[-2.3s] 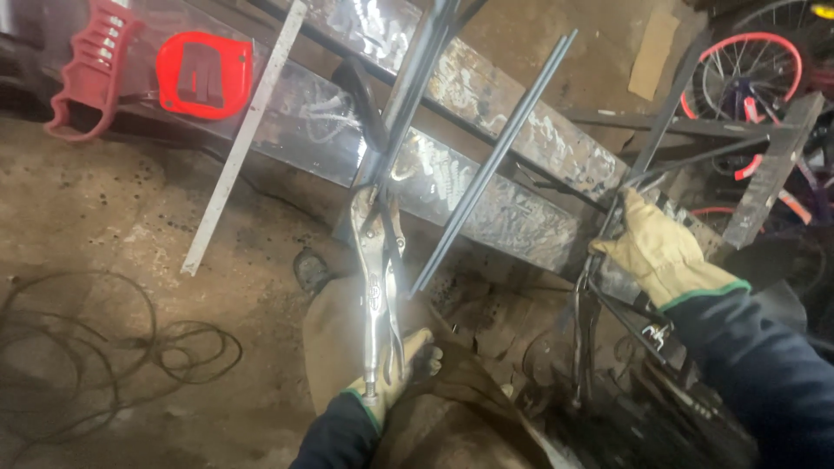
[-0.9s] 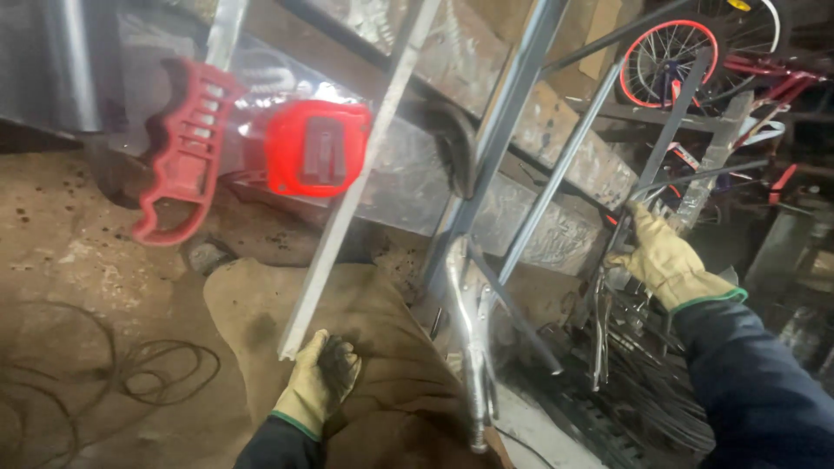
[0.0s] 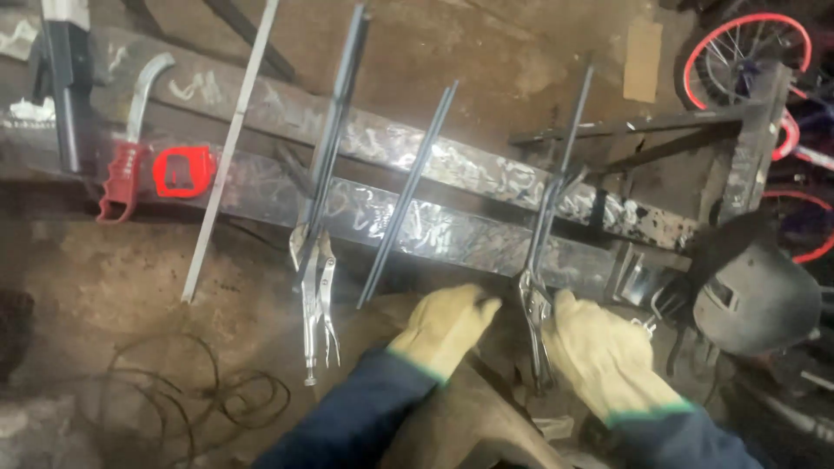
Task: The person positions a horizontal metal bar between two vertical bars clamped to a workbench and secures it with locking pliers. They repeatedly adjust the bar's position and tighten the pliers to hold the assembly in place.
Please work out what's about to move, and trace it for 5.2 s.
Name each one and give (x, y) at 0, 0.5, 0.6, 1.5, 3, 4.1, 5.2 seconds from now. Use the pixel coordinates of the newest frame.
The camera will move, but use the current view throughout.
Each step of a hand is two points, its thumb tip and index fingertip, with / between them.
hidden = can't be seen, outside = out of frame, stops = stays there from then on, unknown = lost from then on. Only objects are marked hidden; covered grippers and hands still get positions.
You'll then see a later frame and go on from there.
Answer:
silver locking pliers: (536, 319) (550, 320) (552, 323) (535, 338) stops
left hand: (496, 304)/(480, 298) (542, 298)/(525, 290) (553, 257)/(539, 250) (528, 333)/(509, 327) (568, 406)/(586, 366) (552, 345)/(560, 356) (550, 358)/(559, 361)
right hand: (546, 314)/(568, 306) (563, 305)/(572, 298) (567, 312)/(574, 306) (555, 390)/(573, 379) (577, 396)/(564, 382) (571, 334)/(577, 328) (584, 366)/(585, 355)

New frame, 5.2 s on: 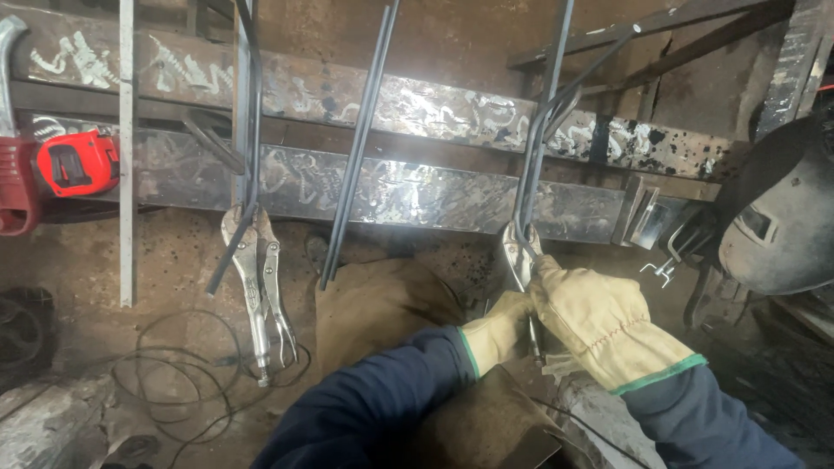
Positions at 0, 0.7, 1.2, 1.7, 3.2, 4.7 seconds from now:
flat metal bar: (126, 130) (126, 130) (126, 130) (126, 130) (421, 400) (390, 284)
silver locking pliers: (525, 280) (524, 274) (524, 273) (515, 280) (532, 353) (532, 353)
left hand: (541, 304)/(552, 306) (544, 294)/(549, 303) (545, 287)/(549, 296) (516, 323)/(529, 302) (190, 392)/(193, 347) (175, 260)/(195, 249)
right hand: (576, 311)/(578, 299) (576, 305)/(576, 291) (542, 292)/(539, 268) (529, 318)/(527, 272) (589, 412)/(574, 383) (583, 305)/(564, 275)

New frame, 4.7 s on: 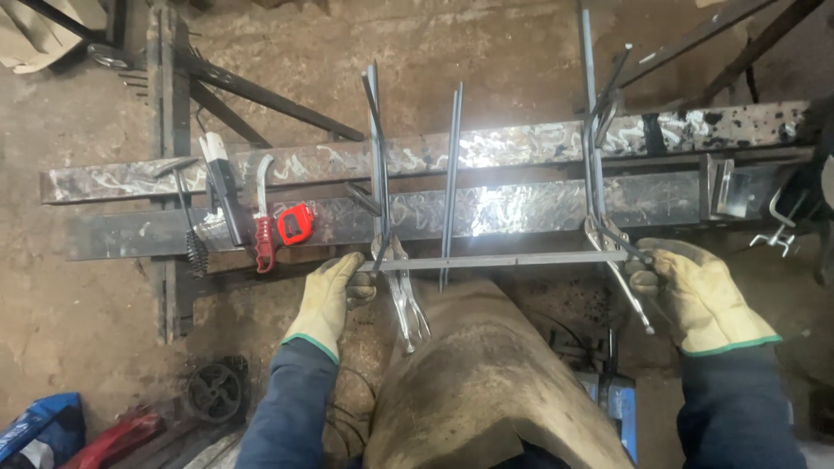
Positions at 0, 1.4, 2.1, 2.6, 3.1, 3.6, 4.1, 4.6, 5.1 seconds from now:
flat metal bar: (495, 261) (488, 251) (480, 255) (484, 256) (484, 257) (478, 261) (481, 258) stops
right hand: (670, 256)/(648, 243) (633, 241)/(620, 241) (623, 241)/(610, 241) (626, 250)/(613, 252) (628, 245)/(616, 246) (620, 248)/(606, 251) (623, 244)/(611, 246) (637, 246)/(626, 246) (642, 239)/(631, 237)

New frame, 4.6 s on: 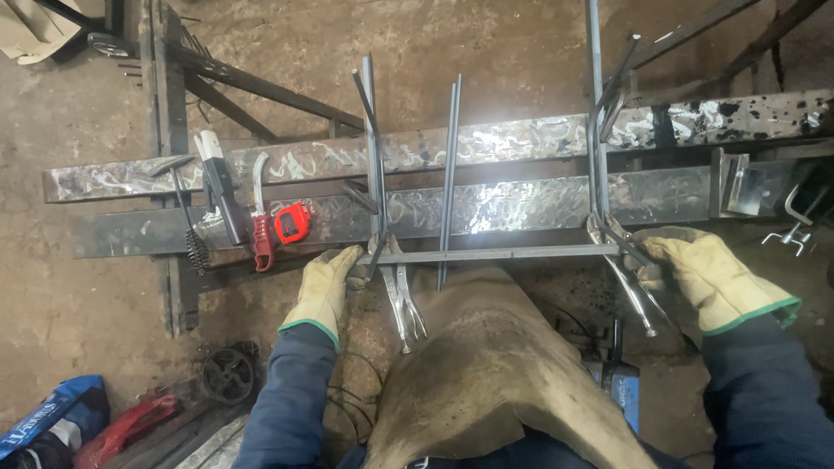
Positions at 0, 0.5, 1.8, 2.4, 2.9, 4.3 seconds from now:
flat metal bar: (489, 254) (489, 251) (499, 264) (502, 265) (502, 265) (257, 155)
left hand: (355, 250)/(357, 251) (353, 245)/(356, 249) (348, 260)/(348, 262) (347, 260)/(348, 261) (345, 261)/(345, 262) (282, 289)/(298, 291)
right hand: (649, 242)/(638, 241) (655, 235)/(644, 232) (677, 248)/(662, 245) (682, 252)/(666, 246) (697, 253)/(673, 247) unknown

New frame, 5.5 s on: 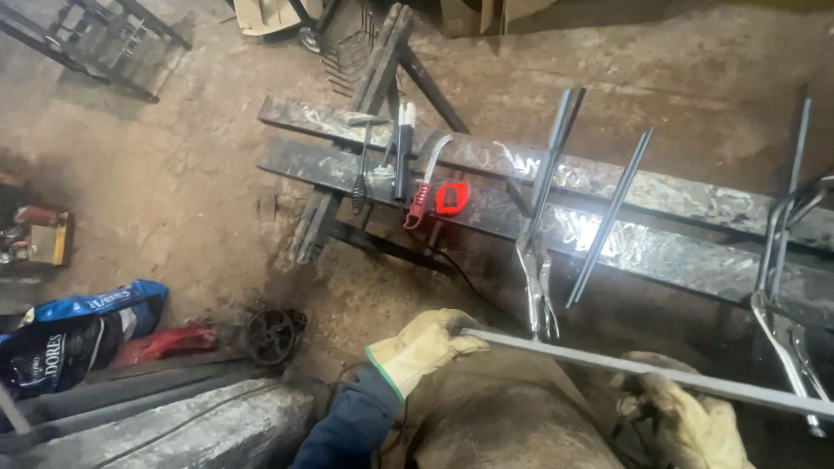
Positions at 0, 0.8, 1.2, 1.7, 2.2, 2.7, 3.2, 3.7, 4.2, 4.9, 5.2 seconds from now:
flat metal bar: (645, 371) (716, 426) (803, 465) (744, 367) (754, 346) (818, 357) (746, 384) outside outside outside (823, 373)
small metal C-clamp: outside outside outside outside outside outside outside (662, 409) (596, 376) (539, 375) (527, 371)
left hand: (482, 350)/(475, 337) (505, 308)/(503, 306) (555, 330)/(552, 332) (533, 342)/(533, 330) (565, 358)/(559, 350) (603, 366)/(590, 353) (575, 335)/(568, 338) (641, 357)/(645, 357) (610, 320)/(620, 328) (530, 332)/(541, 336) (530, 346)/(527, 343)
right hand: (654, 373)/(634, 363) (688, 413)/(670, 390) outside/(814, 454) outside outside outside outside (699, 462)/(678, 431) (604, 428)/(603, 381) outside/(765, 368) (748, 338)/(702, 327)

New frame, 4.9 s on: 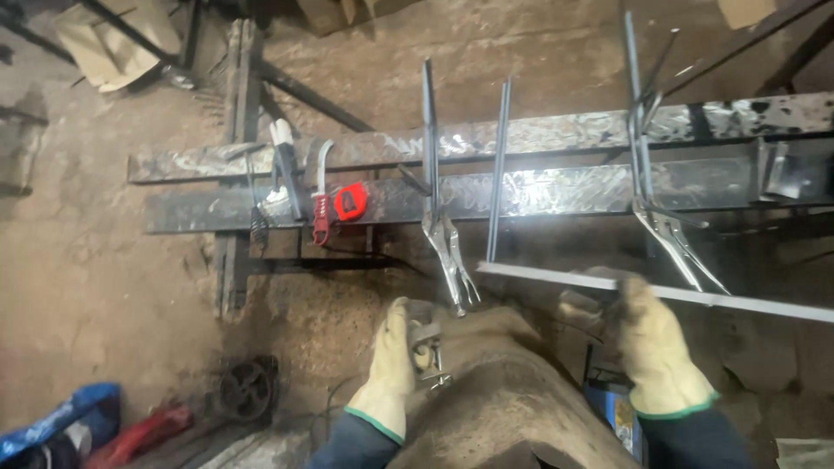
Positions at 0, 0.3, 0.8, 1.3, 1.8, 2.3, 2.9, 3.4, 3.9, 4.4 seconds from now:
flat metal bar: (658, 292) (629, 259) (612, 250) (592, 245) (587, 245) (593, 248) (595, 245) (596, 248) (584, 242) (589, 241)
small metal C-clamp: (427, 344) (417, 344) (389, 303) (419, 278) (417, 269) (424, 271) stops
left hand: (397, 308)/(419, 307) (405, 321)/(408, 318) (390, 287)/(397, 277) (413, 263)/(407, 238) (412, 260)/(417, 236) (424, 254)/(426, 236) (429, 245)/(434, 231) (444, 243)/(439, 238) (432, 241)/(432, 241) (429, 231)/(434, 237)
right hand: (640, 291)/(593, 270) (567, 249)/(542, 252) (547, 242)/(532, 242) (524, 249)/(516, 241) (531, 249)/(515, 245) (530, 248)/(519, 245) (539, 242)/(524, 239) (528, 255)/(520, 242) (520, 244)/(509, 239) (530, 239)/(516, 237)

